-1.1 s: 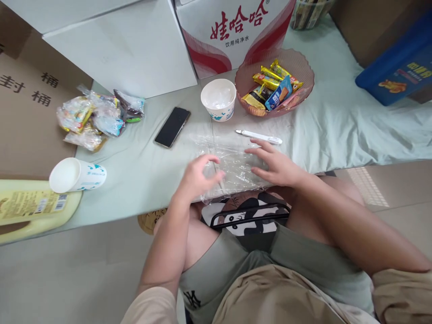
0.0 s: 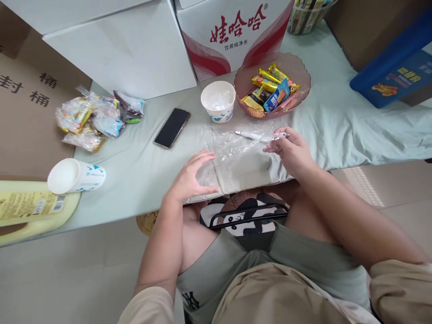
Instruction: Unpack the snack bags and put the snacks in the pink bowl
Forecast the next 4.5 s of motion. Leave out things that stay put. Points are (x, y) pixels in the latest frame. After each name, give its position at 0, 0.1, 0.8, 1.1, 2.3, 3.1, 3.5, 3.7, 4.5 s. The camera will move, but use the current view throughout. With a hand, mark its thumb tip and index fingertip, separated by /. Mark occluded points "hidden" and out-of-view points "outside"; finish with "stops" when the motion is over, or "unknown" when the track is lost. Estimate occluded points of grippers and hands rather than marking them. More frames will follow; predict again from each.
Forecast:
clear plastic wrap: (240, 155) (238, 149) (224, 148) (225, 144) (224, 170) (232, 166) (229, 161) (233, 160) (234, 167)
left hand: (219, 186)/(216, 159) (220, 182)/(220, 163) (186, 136)/(187, 154) (194, 144)/(186, 150) (193, 154)/(193, 145) (208, 165)/(201, 141) (227, 152)/(225, 152) (222, 152)/(219, 150) (220, 162)/(214, 149)
right hand: (268, 136)/(274, 138) (268, 135)/(274, 136) (266, 130)/(264, 135) (258, 134)/(260, 141) (258, 174)/(243, 157) (243, 159)/(243, 158) (242, 152)/(242, 147) (245, 154)/(237, 148) (249, 153)/(244, 141)

